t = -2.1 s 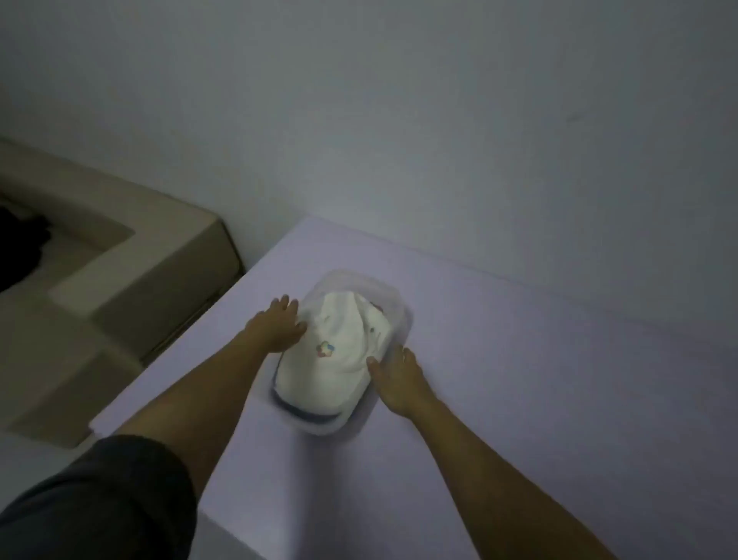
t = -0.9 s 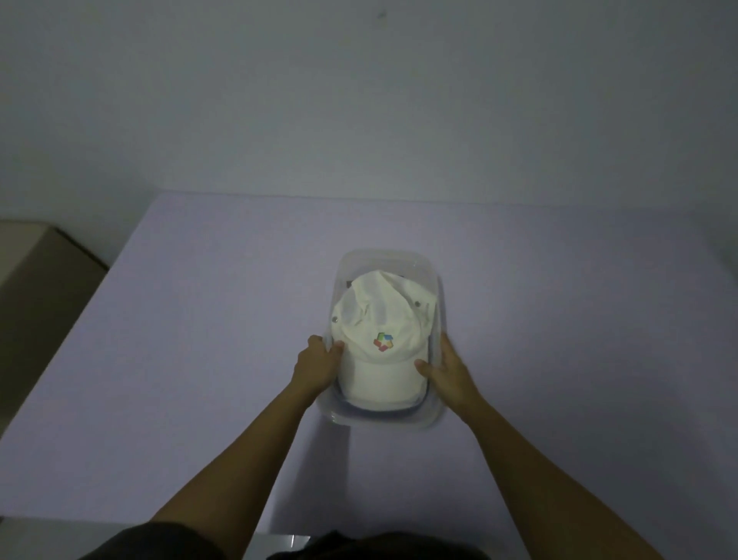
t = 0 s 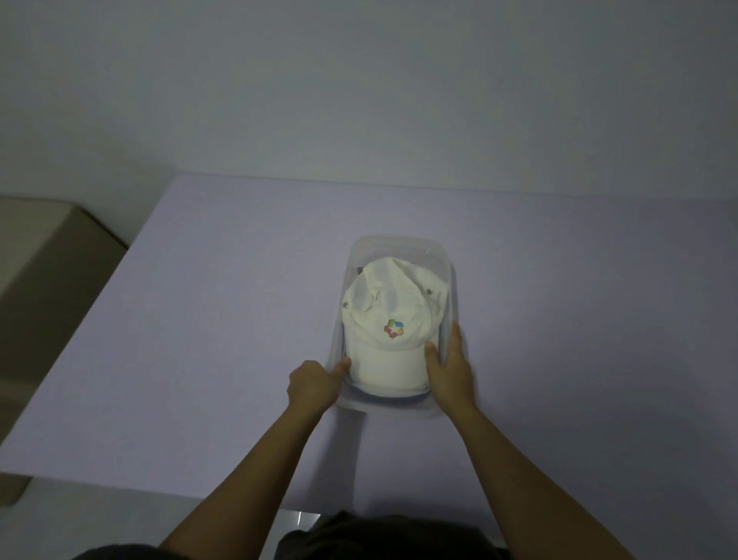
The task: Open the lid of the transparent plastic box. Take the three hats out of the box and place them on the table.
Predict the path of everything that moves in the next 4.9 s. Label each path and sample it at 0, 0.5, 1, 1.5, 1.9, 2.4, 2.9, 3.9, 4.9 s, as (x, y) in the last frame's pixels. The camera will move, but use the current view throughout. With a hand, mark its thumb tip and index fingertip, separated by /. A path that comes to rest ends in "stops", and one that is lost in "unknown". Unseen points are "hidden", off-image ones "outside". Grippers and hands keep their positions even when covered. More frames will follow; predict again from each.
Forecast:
transparent plastic lid: (395, 326) (395, 324) (355, 301) (272, 318) stops
white cap with colorful logo: (393, 326) (393, 326) (393, 326) (393, 326) (393, 326) (393, 326) (388, 325) (516, 269) (526, 261)
left hand: (348, 355)/(327, 382) (348, 358)/(323, 369) (289, 324)/(289, 322) (199, 343)/(202, 341) (211, 348)/(215, 365) (295, 321)/(282, 313) (327, 337)/(334, 350) stops
right hand: (430, 343)/(456, 322) (433, 343)/(453, 324) (441, 348)/(456, 335) (445, 360)/(454, 345) (443, 360)/(450, 345) (442, 359)/(449, 343) (405, 337)/(434, 316) (540, 268)/(537, 275) (403, 281)/(402, 287)

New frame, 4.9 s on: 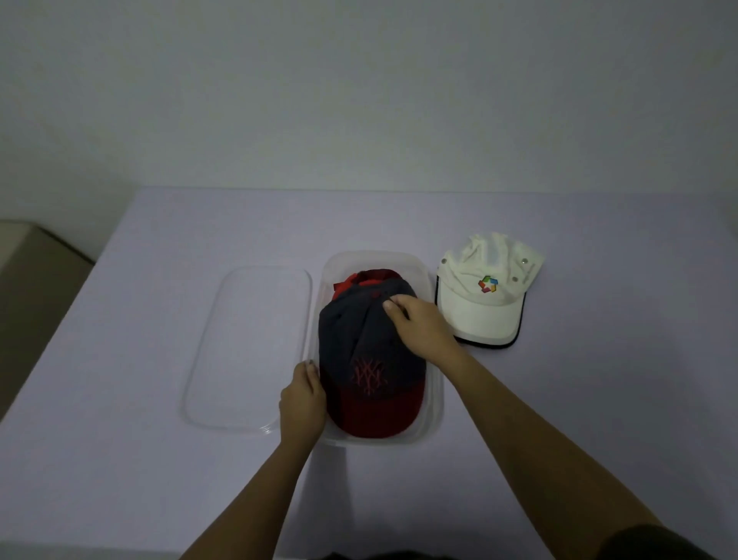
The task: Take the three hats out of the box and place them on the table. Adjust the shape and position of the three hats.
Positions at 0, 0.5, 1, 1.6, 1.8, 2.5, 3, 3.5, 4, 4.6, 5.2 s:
navy cap with maroon brim: (371, 356) (469, 351) (491, 386) (497, 394) (498, 405) stops
red cap with black patch: hidden (375, 351) (375, 351) (375, 351) (375, 351) (366, 350) (366, 357) (539, 310) (705, 357) (635, 328) (663, 342)
left hand: (309, 364)/(315, 371) (308, 363)/(312, 367) (311, 363)/(316, 368) (309, 363)/(314, 368) (314, 363)/(318, 367) (309, 364)/(315, 370) (309, 364)/(310, 365) (379, 344)/(361, 321) (559, 392)/(527, 350) (557, 389)/(521, 352) (537, 419)/(504, 379)
right hand: (385, 302)/(385, 307) (552, 277)/(538, 299) (553, 343)/(541, 355) (494, 320)/(492, 305) (408, 326)/(415, 303) (355, 347)/(387, 313) (365, 308)/(381, 315) (601, 262)/(602, 255) (730, 304)/(717, 300) (645, 294)/(636, 304) (582, 426)/(574, 394)

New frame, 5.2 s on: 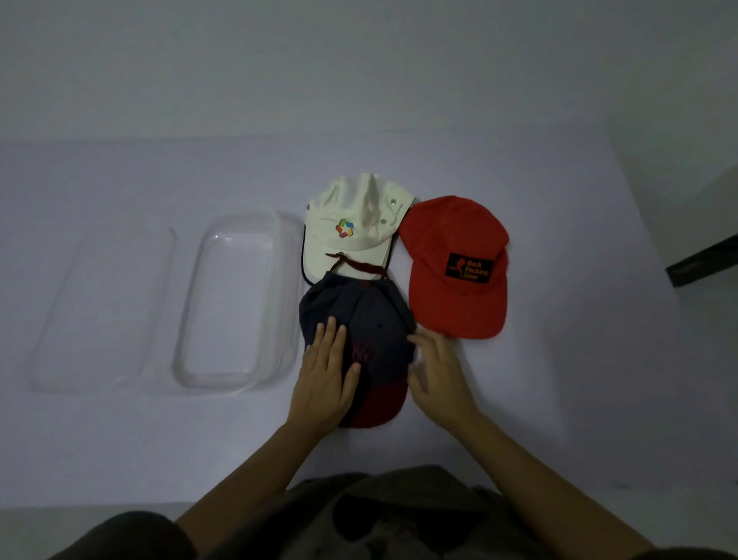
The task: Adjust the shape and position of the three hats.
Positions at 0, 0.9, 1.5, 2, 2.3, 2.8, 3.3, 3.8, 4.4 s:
navy cap with maroon brim: (360, 344) (359, 343) (377, 263) (371, 246) (379, 247) (394, 248) (385, 283) (373, 301) (373, 285)
left hand: (357, 360)/(337, 325) (341, 407)/(329, 362) (318, 347)/(301, 301) (341, 340)/(334, 307) (369, 329)/(363, 303) (338, 351)/(337, 352) (346, 360)/(353, 382) (328, 316)/(324, 305) (343, 324)/(341, 315)
right hand: (411, 364)/(409, 334) (379, 419)/(401, 365) (401, 345)/(439, 291) (405, 341)/(417, 292) (382, 337)/(389, 298) (420, 344)/(437, 290) (400, 356)/(409, 311) (413, 316)/(435, 345) (394, 324)/(399, 343)

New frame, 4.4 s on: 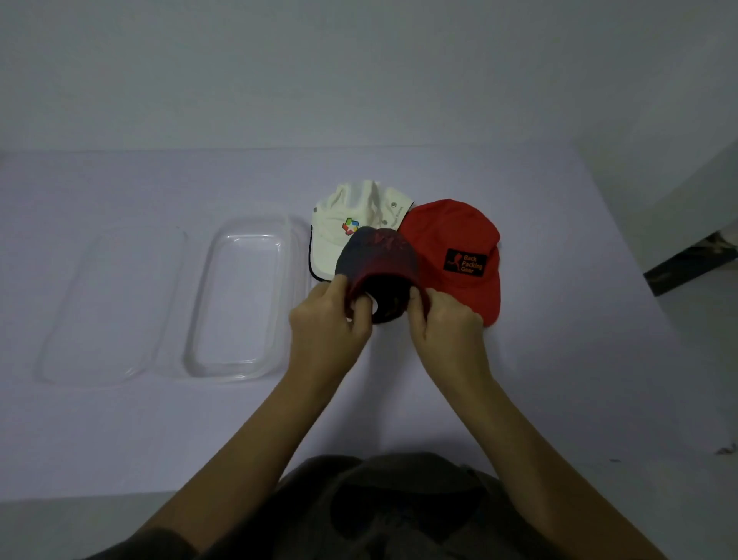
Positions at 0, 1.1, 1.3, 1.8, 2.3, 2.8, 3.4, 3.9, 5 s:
navy cap with maroon brim: (382, 270) (391, 276) (390, 267) (401, 234) (380, 278) (370, 325) (379, 317) stops
red cap with black patch: (457, 259) (457, 259) (457, 259) (457, 259) (457, 259) (457, 259) (463, 258) (474, 246) (512, 239)
left hand: (363, 291)/(359, 287) (368, 351)/(360, 341) (356, 341)/(353, 312) (395, 297)/(361, 254) (353, 341)/(346, 301) (356, 402)/(340, 348) (420, 332)/(429, 288) (446, 300)/(436, 275) (484, 295)/(469, 250)
right hand: (409, 290)/(411, 313) (409, 342)/(414, 311) (413, 337)/(429, 293) (396, 300)/(453, 245) (384, 346)/(415, 298) (401, 405)/(400, 338) (474, 334)/(493, 287) (469, 317)/(484, 287) (493, 301)/(511, 260)

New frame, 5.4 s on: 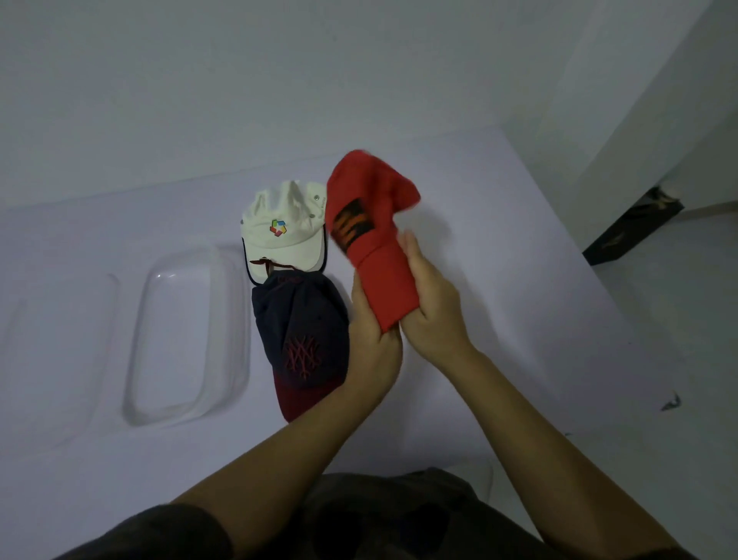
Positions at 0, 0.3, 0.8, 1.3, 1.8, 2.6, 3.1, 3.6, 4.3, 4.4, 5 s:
white cap with colorful logo: (284, 229) (284, 229) (284, 229) (284, 229) (284, 229) (284, 229) (284, 229) (275, 226) (269, 212) (265, 204) (246, 175)
red cap with black patch: (369, 233) (366, 245) (402, 224) (403, 243) (398, 235) (401, 299) stops
left hand: (398, 298)/(377, 265) (375, 309)/(351, 266) (376, 288)/(348, 247) (384, 298)/(375, 292) (392, 292)/(387, 282) (389, 362)/(385, 321) (310, 264)/(302, 225) (301, 294)/(294, 273) (299, 293)/(298, 275) (296, 291)/(296, 275) (238, 226)/(229, 190)
right hand: (385, 286)/(394, 226) (406, 280)/(389, 217) (433, 293)/(443, 248) (419, 310)/(432, 253) (403, 295)/(435, 238) (426, 372)/(415, 315) (383, 282)/(368, 246) (324, 269)/(303, 222) (324, 243)/(308, 221) (327, 233)/(305, 208) (309, 222)/(289, 179)

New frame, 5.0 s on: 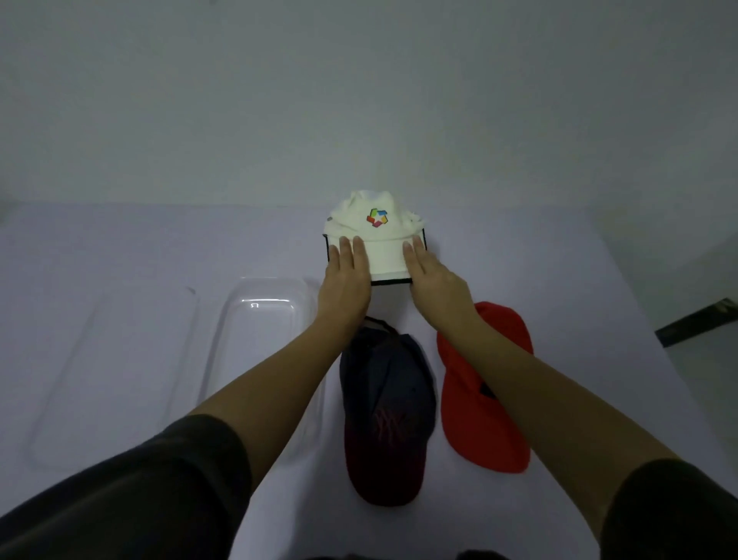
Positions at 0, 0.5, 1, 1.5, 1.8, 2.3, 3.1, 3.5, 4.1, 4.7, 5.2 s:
white cap with colorful logo: (376, 234) (393, 251) (393, 250) (391, 268) (394, 267) (397, 269) (404, 239) (399, 224) (388, 233) (394, 237) (399, 237)
left hand: (351, 278)/(349, 242) (353, 284)/(351, 274) (364, 308)/(366, 299) (382, 309)/(361, 296) (385, 297)/(369, 301) (362, 308)/(364, 296) (357, 278)/(373, 275) (343, 287)/(355, 269) (342, 297)/(350, 268) (375, 290)/(378, 262) (371, 293)/(366, 247)
right hand: (420, 287)/(412, 243) (432, 291)/(438, 257) (418, 294)/(413, 258) (435, 300)/(431, 268) (414, 296)/(422, 262) (411, 310)/(427, 260) (410, 303)/(436, 245) (416, 294)/(445, 242) (419, 296)/(421, 261) (406, 292)/(436, 238) (423, 295)/(433, 243)

